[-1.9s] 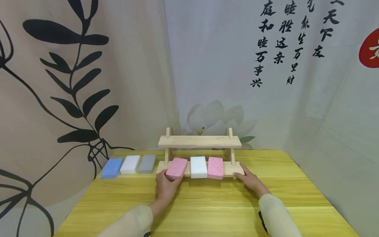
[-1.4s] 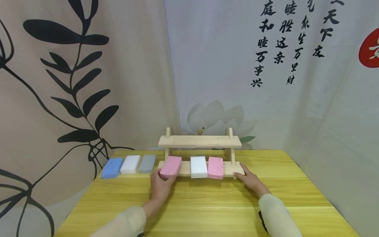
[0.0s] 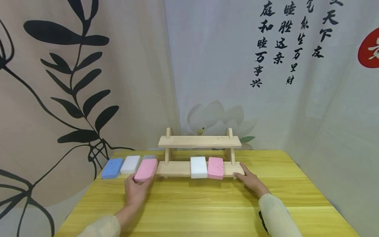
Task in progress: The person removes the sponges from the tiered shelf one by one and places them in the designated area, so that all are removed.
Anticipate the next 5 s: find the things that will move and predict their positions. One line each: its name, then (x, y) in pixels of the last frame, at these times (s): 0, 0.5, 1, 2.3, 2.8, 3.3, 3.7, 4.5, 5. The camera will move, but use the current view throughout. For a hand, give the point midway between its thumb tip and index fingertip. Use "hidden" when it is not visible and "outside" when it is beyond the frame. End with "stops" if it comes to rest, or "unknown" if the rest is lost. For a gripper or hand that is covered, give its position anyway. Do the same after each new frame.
pink sponge: (146, 170) (141, 177) (140, 181) (143, 183) (141, 185) stops
left hand: (142, 176) (135, 183) (134, 186) (136, 178) (156, 171) (178, 167) (187, 168) (191, 168) (194, 169)

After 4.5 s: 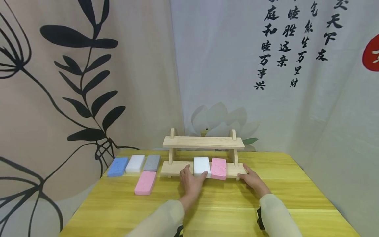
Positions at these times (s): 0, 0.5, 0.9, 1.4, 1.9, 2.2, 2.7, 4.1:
white sponge: (202, 167) (202, 167) (202, 167) (200, 166) (195, 165) (191, 165) (182, 167) (129, 172)
left hand: (195, 168) (197, 169) (199, 169) (198, 170) (192, 170) (188, 171) (178, 172) (122, 177)

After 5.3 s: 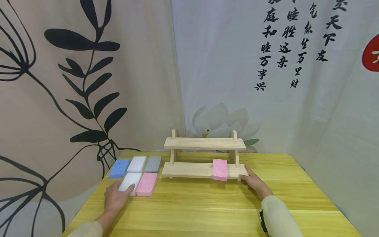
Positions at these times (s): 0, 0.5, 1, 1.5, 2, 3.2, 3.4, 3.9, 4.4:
pink porous sponge: (220, 169) (220, 169) (220, 169) (220, 169) (220, 169) (220, 168) (219, 168) (210, 167) (199, 166)
left hand: (124, 184) (133, 174) (158, 167) (185, 165) (204, 169) (217, 172) (216, 172) (206, 171) (195, 171)

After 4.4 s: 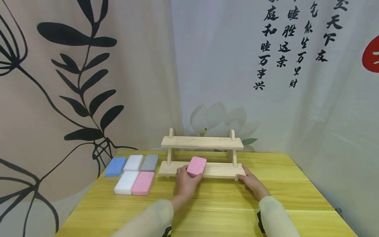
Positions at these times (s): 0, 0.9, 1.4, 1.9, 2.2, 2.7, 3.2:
pink porous sponge: (197, 166) (172, 167) (150, 167) (121, 171) (107, 179) (105, 184) (106, 186)
left hand: (192, 170) (167, 171) (145, 171) (115, 175) (100, 182) (98, 187) (98, 190)

